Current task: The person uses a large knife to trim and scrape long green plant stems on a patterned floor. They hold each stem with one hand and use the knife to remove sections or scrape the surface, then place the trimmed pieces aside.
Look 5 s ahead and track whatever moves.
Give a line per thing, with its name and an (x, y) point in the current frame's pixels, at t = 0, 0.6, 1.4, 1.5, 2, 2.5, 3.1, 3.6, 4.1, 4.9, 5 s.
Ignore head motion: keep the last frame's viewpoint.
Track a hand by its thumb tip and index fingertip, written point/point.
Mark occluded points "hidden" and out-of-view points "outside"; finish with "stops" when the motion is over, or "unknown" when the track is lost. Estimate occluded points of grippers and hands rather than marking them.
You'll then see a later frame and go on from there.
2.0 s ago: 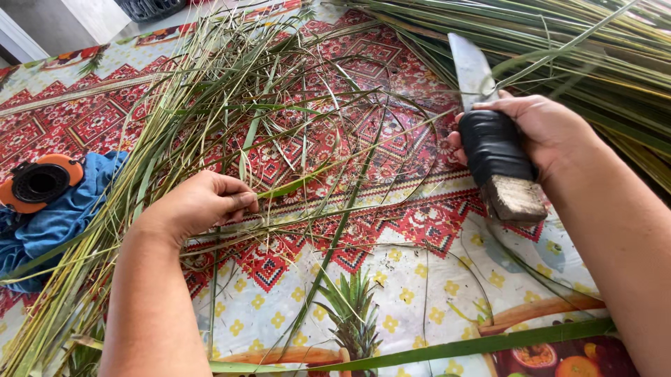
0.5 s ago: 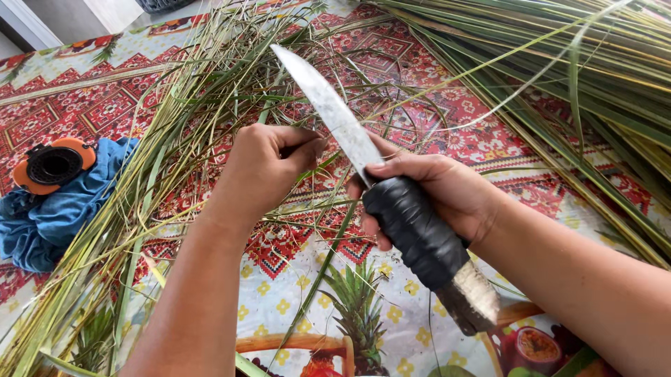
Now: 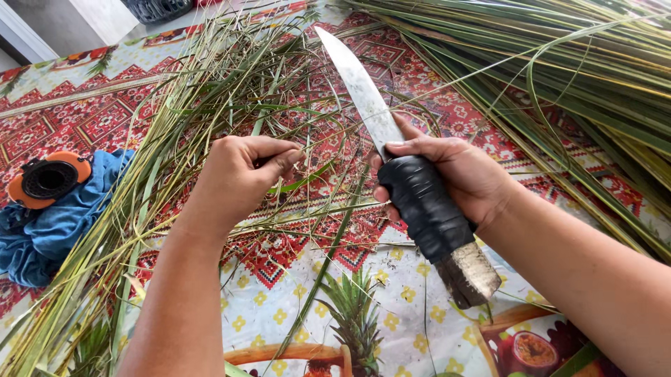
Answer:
large knife with black-wrapped handle: (402, 165) (412, 157) (442, 137) (419, 151) (377, 194) (406, 165) (401, 181) (404, 176) (404, 181) (444, 152) (443, 151)
long green palm leaf with thin rib: (390, 109) (420, 108) (447, 97) (421, 108) (370, 141) (405, 122) (405, 132) (428, 130) (423, 138) (422, 128) (422, 128)
left hand: (292, 160)/(296, 151) (260, 176)/(259, 173) (250, 172)/(246, 160) (285, 158)/(276, 142) (324, 156)/(329, 153) (293, 171)/(294, 176) (293, 180)/(295, 191) (313, 175)/(319, 174) (296, 183)/(296, 191) (272, 190)/(276, 198) (266, 189)/(270, 196)
right hand: (394, 148)/(378, 116) (408, 140)/(405, 110) (437, 122)/(425, 136) (413, 133)/(402, 142) (367, 174)/(364, 139) (402, 148)/(404, 127) (393, 165)/(386, 145) (394, 155)/(382, 176) (392, 165)/(392, 174) (432, 134)/(426, 147) (435, 133)/(429, 147)

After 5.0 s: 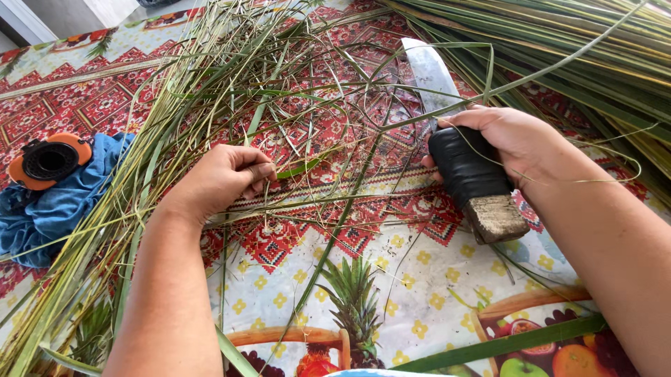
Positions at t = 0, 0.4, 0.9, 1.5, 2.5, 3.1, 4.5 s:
large knife with black-wrapped handle: (453, 139) (448, 144) (478, 130) (481, 127) (483, 123) (426, 131) (418, 152)
long green palm leaf with thin rib: (432, 115) (429, 119) (446, 111) (452, 109) (448, 101) (415, 114) (412, 133)
left hand: (270, 173)/(275, 180) (262, 177)/(267, 182) (228, 166)/(232, 171) (198, 170)/(202, 173) (207, 136)/(199, 137) (289, 118)/(283, 118) (309, 153)/(310, 153)
right hand: (445, 121)/(438, 135) (438, 128)/(432, 142) (467, 112)/(457, 130) (471, 110)/(460, 127) (476, 99)/(457, 114) (428, 109)/(396, 107) (411, 138)/(404, 127)

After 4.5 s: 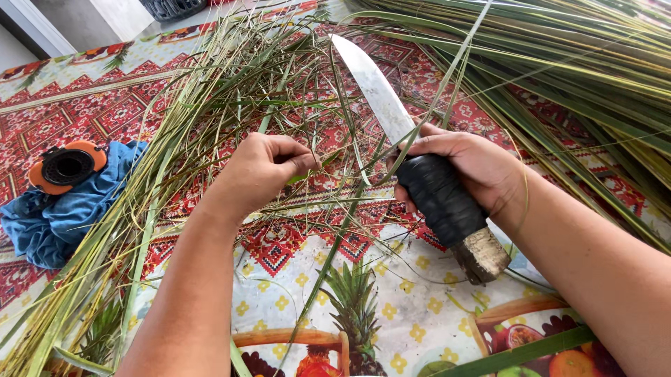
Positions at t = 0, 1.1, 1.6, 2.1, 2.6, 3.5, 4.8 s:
large knife with black-wrapped handle: (417, 160) (492, 113) (485, 128) (465, 155) (454, 156) (471, 142) (616, 127)
long green palm leaf with thin rib: (411, 141) (469, 119) (464, 127) (454, 126) (443, 114) (455, 74) hidden
left hand: (312, 162)/(313, 162) (207, 177)/(204, 175) (190, 165)/(183, 166) (190, 135)/(190, 135) (215, 95)/(214, 94) (410, 115)/(399, 136) (501, 172)/(519, 170)
right hand: (411, 146)/(404, 136) (484, 91)/(474, 105) (470, 111)/(463, 106) (451, 138)/(444, 150) (439, 128)/(428, 155) (447, 115)/(441, 141) (585, 98)/(570, 88)

